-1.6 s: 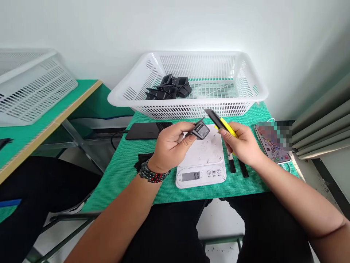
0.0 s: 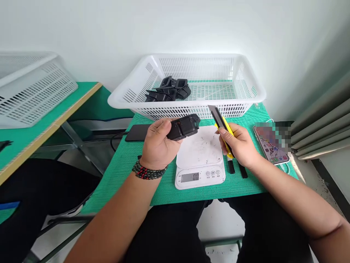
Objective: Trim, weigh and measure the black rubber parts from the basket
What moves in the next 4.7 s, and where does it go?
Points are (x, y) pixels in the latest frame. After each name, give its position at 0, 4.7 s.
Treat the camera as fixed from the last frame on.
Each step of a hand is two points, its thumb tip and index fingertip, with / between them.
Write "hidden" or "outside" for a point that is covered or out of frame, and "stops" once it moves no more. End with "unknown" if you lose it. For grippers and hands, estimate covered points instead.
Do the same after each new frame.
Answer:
black rubber part: (183, 127) (190, 137)
yellow utility knife: (223, 127) (237, 124)
left hand: (168, 120)/(178, 121) (181, 126)/(182, 140)
right hand: (216, 127)/(220, 137) (233, 140)/(228, 131)

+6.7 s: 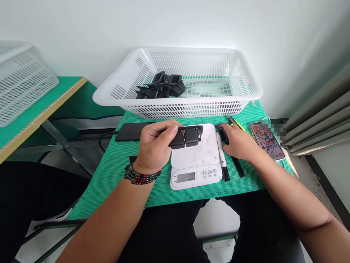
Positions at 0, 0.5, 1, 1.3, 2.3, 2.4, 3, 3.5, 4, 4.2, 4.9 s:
black rubber part: (186, 136) (185, 134) (182, 118) (191, 124) (194, 135) (193, 135) (195, 138) (182, 152) (179, 148) (177, 147) (173, 113)
black caliper: (231, 150) (232, 128) (230, 138) (224, 151) (211, 161) (211, 162) (206, 172) (197, 179) (192, 176) (190, 174) (212, 143)
left hand: (176, 127)/(179, 137) (175, 126)/(180, 128) (167, 118)/(178, 126) (188, 129)/(189, 127) (194, 142)/(187, 152) (194, 143)/(186, 152) (193, 152)/(175, 108) (174, 157)/(178, 140) (174, 146)/(173, 136) (171, 143)/(172, 136) (182, 123)/(161, 111)
right hand: (227, 145)/(221, 129) (228, 134)/(224, 117) (222, 120)/(221, 124) (216, 136)/(213, 144) (209, 151)/(209, 173) (209, 152)/(209, 175) (205, 165)/(196, 175) (196, 168)/(207, 192) (199, 178)/(202, 194) (197, 174)/(204, 193) (205, 146)/(204, 143)

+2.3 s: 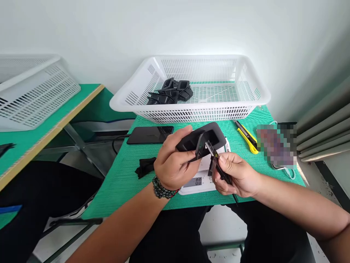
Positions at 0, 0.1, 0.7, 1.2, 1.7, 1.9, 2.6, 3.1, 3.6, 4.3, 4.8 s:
black rubber part: (202, 140) (202, 140) (204, 144) (191, 157) (188, 153) (186, 152) (182, 118) (187, 124) (192, 128) (191, 127) (182, 124)
black caliper: (219, 167) (219, 168) (215, 177) (204, 185) (200, 181) (198, 179) (220, 149) (220, 148) (221, 149) (223, 146) (224, 141)
left hand: (202, 147)/(195, 157) (202, 148)/(195, 157) (201, 157)/(185, 114) (184, 162)/(187, 145) (184, 152)/(182, 141) (181, 149)/(181, 141) (190, 129)/(171, 116) (196, 133)/(175, 122) (196, 135)/(182, 125) (199, 136)/(177, 123) (179, 128)/(174, 116)
right hand: (218, 157)/(217, 179) (218, 158)/(217, 181) (213, 171)/(204, 181) (205, 174)/(214, 198) (208, 185)/(210, 200) (206, 181)/(212, 200) (213, 151)/(212, 148) (214, 157)/(212, 144) (213, 149)/(214, 148) (215, 144)/(223, 150) (217, 139)/(226, 149)

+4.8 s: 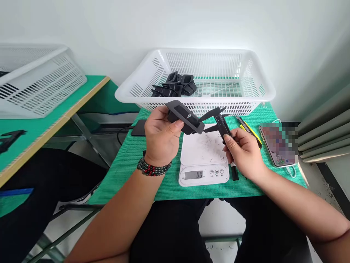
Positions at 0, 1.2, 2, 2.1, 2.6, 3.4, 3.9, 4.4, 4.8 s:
black rubber part: (185, 117) (187, 121) (194, 124) (184, 118) (183, 116) (181, 115) (182, 115) (180, 117) (181, 214)
black caliper: (226, 136) (222, 145) (225, 151) (231, 144) (259, 119) (239, 112) (246, 136) (244, 128) (244, 128)
left hand: (182, 120)/(177, 109) (183, 122)/(181, 110) (190, 125)/(187, 114) (177, 117)/(175, 111) (178, 115)/(172, 109) (178, 114)/(173, 107) (177, 113)/(172, 106) (178, 120)/(168, 109) (176, 222)/(164, 204)
right hand: (219, 134)/(228, 144) (213, 144)/(220, 152) (212, 144)/(219, 152) (224, 132)/(225, 142) (252, 114)/(242, 117) (239, 116)/(240, 129) (245, 134)/(247, 145) (237, 132)/(241, 142) (236, 132)/(241, 142)

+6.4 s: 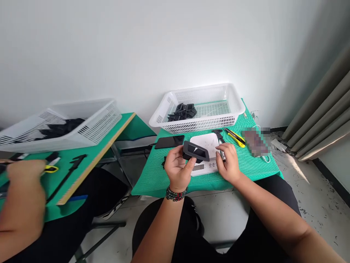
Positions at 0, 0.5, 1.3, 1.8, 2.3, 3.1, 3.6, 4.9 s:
black rubber part: (196, 152) (190, 155) (203, 155) (219, 147) (212, 154) (218, 151) (205, 168) (211, 155)
small black cloth: (165, 161) (165, 161) (165, 161) (177, 158) (199, 153) (208, 160) (193, 154) (204, 161)
left hand: (194, 157)/(184, 147) (188, 159)/(182, 150) (184, 158)/(188, 153) (176, 155)/(177, 154) (204, 151)/(203, 150) (210, 157)/(208, 161) (193, 149)/(192, 153) (219, 164)/(218, 165)
right hand: (218, 154)/(214, 150) (201, 171)/(198, 157) (202, 158)/(207, 168) (222, 142)/(223, 145) (215, 147)/(213, 155) (223, 140)/(218, 147) (204, 157)/(202, 169) (215, 148)/(212, 151)

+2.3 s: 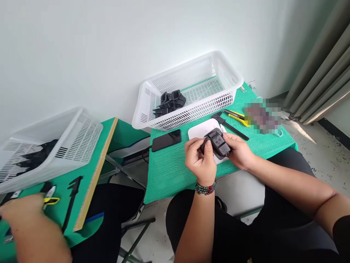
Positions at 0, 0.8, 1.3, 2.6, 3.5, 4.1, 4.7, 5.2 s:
black rubber part: (218, 143) (224, 137) (215, 160) (217, 143) (234, 142) (220, 147) (220, 158) (222, 147)
small black cloth: (203, 146) (216, 150) (197, 148) (212, 153) (222, 157) (233, 156) (218, 151) (210, 166)
left hand: (208, 142)/(206, 141) (217, 146)/(216, 150) (195, 143)/(194, 147) (229, 151)/(228, 152) (219, 154)/(217, 152) (234, 165)/(232, 163) (200, 145)/(201, 147) (209, 149)/(208, 152)
right hand: (221, 134)/(219, 143) (227, 123)/(223, 132) (211, 149)/(212, 161) (220, 134)/(217, 138) (233, 118)/(229, 137) (220, 134)/(217, 142) (214, 145)/(212, 152) (219, 134)/(219, 150)

